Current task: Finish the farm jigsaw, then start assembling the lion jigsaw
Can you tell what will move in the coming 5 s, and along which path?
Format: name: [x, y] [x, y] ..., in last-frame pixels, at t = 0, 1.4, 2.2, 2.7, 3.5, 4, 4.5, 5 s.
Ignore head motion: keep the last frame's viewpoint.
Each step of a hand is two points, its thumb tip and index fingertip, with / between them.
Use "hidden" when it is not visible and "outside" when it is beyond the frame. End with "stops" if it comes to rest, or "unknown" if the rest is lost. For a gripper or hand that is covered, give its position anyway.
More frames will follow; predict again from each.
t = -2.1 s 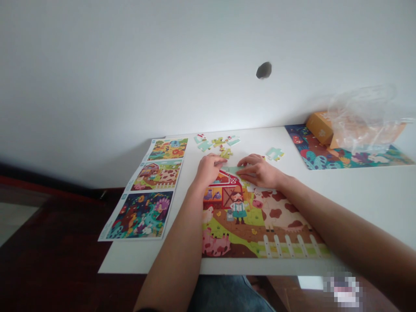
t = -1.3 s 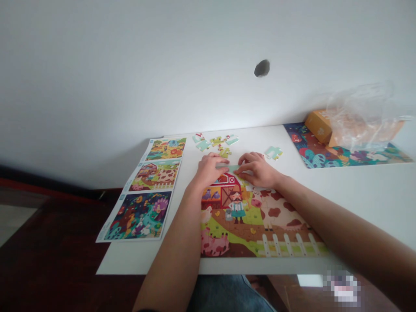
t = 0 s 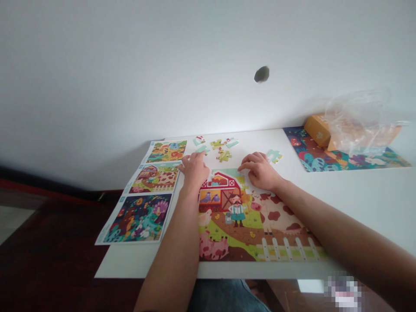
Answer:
plain mint-green jigsaw piece: [203, 149] [204, 174] [206, 173] [202, 174] [204, 177] [204, 168] [201, 153] [201, 153]
left hand: [203, 165]/[207, 153] [201, 170]/[204, 167] [206, 174]/[208, 167] [203, 175]/[209, 169] [206, 178]/[214, 172] [205, 172]/[205, 165] [197, 157]/[201, 154] [204, 148]/[201, 142]

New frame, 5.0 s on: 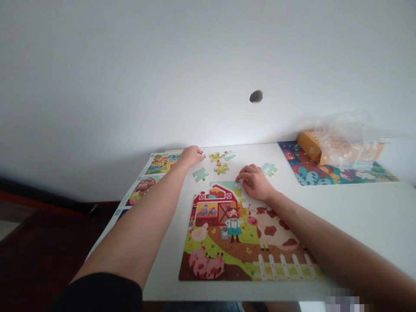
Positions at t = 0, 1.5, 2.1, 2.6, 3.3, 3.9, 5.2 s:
mint jigsaw piece with red barn roof: [202, 155] [204, 185] stops
left hand: [203, 160]/[201, 154] [199, 183]/[202, 175] [197, 178]/[202, 179] [201, 182]/[204, 181] [211, 187]/[215, 179] [238, 217]/[240, 187] [225, 180]/[222, 169]
right hand: [247, 183]/[237, 182] [246, 181]/[237, 180] [247, 181]/[237, 181] [247, 181]/[237, 181] [247, 181]/[237, 181] [267, 171]/[257, 167] [262, 176]/[255, 170]

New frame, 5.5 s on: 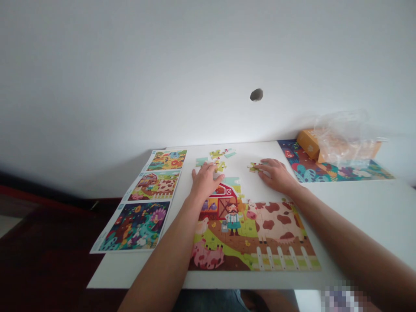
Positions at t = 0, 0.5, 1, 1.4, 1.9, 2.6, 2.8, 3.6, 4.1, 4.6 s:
yellow-green jigsaw piece with dark marks: [255, 167] [253, 171] [247, 181] [244, 183] [243, 182] [242, 182] [244, 181] [248, 181] [247, 178] [246, 193]
left hand: [222, 175]/[219, 167] [224, 176]/[225, 170] [235, 190]/[240, 179] [236, 190]/[240, 184] [236, 190]/[240, 179] [236, 190]/[239, 176] [236, 190]/[239, 182] stops
right hand: [261, 172]/[255, 167] [259, 176]/[254, 169] [256, 188]/[250, 179] [254, 189]/[246, 183] [253, 188]/[245, 182] [253, 188]/[244, 179] [252, 187]/[244, 177] [252, 186]/[248, 177] [254, 184]/[250, 175] [256, 199]/[249, 191]

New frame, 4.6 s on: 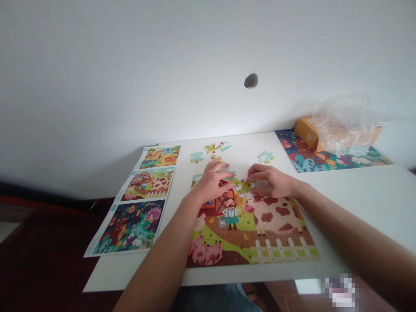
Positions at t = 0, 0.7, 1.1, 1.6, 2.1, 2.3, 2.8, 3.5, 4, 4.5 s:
yellow-green jigsaw piece with dark marks: [244, 186] [246, 186] [253, 184] [258, 185] [256, 187] [255, 187] [255, 187] [256, 185] [255, 185] [254, 183]
left hand: [232, 184]/[235, 177] [232, 184]/[235, 176] [231, 184]/[236, 177] [231, 184]/[236, 177] [231, 184]/[235, 177] [231, 184]/[235, 177] [231, 184]/[235, 177] [231, 183]/[235, 177] [231, 184]/[235, 177] [238, 194]/[244, 191]
right hand: [254, 193]/[246, 185] [257, 192]/[249, 185] [261, 191]/[253, 183] [266, 191]/[257, 184] [266, 191]/[253, 184] [264, 191]/[250, 185] [262, 188]/[251, 184] [261, 190]/[254, 183] [261, 190]/[252, 185] [263, 188]/[255, 182]

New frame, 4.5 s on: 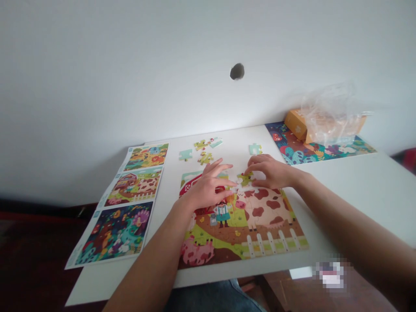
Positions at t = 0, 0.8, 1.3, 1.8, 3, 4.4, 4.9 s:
plain mint-green jigsaw piece: [185, 155] [185, 155] [185, 155] [190, 157] [212, 161] [205, 161] [210, 166]
yellow-green jigsaw piece with dark marks: [245, 179] [254, 175] [250, 168] [247, 160] stops
mint jigsaw piece with white cloud: [255, 149] [255, 149] [255, 149] [257, 149] [240, 172] [220, 174] [220, 174]
left hand: [229, 191]/[235, 187] [230, 194]/[235, 190] [220, 195]/[226, 192] [193, 158]/[193, 151] [211, 156]/[211, 154] [205, 159]/[204, 155] [213, 164]/[214, 161]
right hand: [254, 183]/[246, 177] [259, 177]/[254, 173] [249, 171]/[249, 167] [259, 157]/[253, 153] [243, 166]/[245, 163] [230, 180]/[226, 173] [232, 178]/[226, 177]

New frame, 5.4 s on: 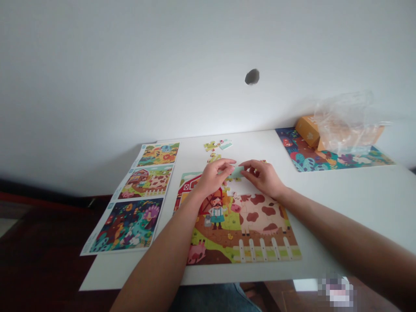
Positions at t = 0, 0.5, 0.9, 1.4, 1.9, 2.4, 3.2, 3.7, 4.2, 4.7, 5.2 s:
plain mint-green jigsaw piece: [237, 172] [241, 172] [244, 173] [246, 173] [246, 173] [245, 173] [244, 173] [244, 173] [244, 173] hidden hidden
yellow-green jigsaw piece with dark marks: [263, 164] [263, 164] [263, 164] [263, 164] hidden hidden hidden [261, 159] [264, 160] [252, 171] [236, 186]
yellow-green jigsaw piece with chicken pattern: [214, 158] [214, 158] [214, 158] [214, 158] [214, 158] [214, 158] [214, 158] [214, 159] [211, 157] [225, 162] [227, 162]
left hand: [235, 168]/[236, 163] [226, 172]/[232, 173] [227, 173]/[231, 174] [225, 174]/[230, 172] [224, 174]/[230, 172] [224, 174]/[230, 172] [223, 173]/[229, 173] [213, 165]/[211, 156] [210, 164]/[210, 153] [221, 166]/[224, 160] [223, 167]/[228, 161]
right hand: [243, 172]/[240, 167] [250, 172]/[246, 167] [254, 172]/[252, 169] [255, 172]/[254, 170] [254, 172]/[249, 167] [249, 181]/[244, 173] [252, 173]/[246, 171] [261, 164]/[257, 156] [266, 165]/[263, 155] [254, 179]/[249, 169] [240, 193]/[235, 186]

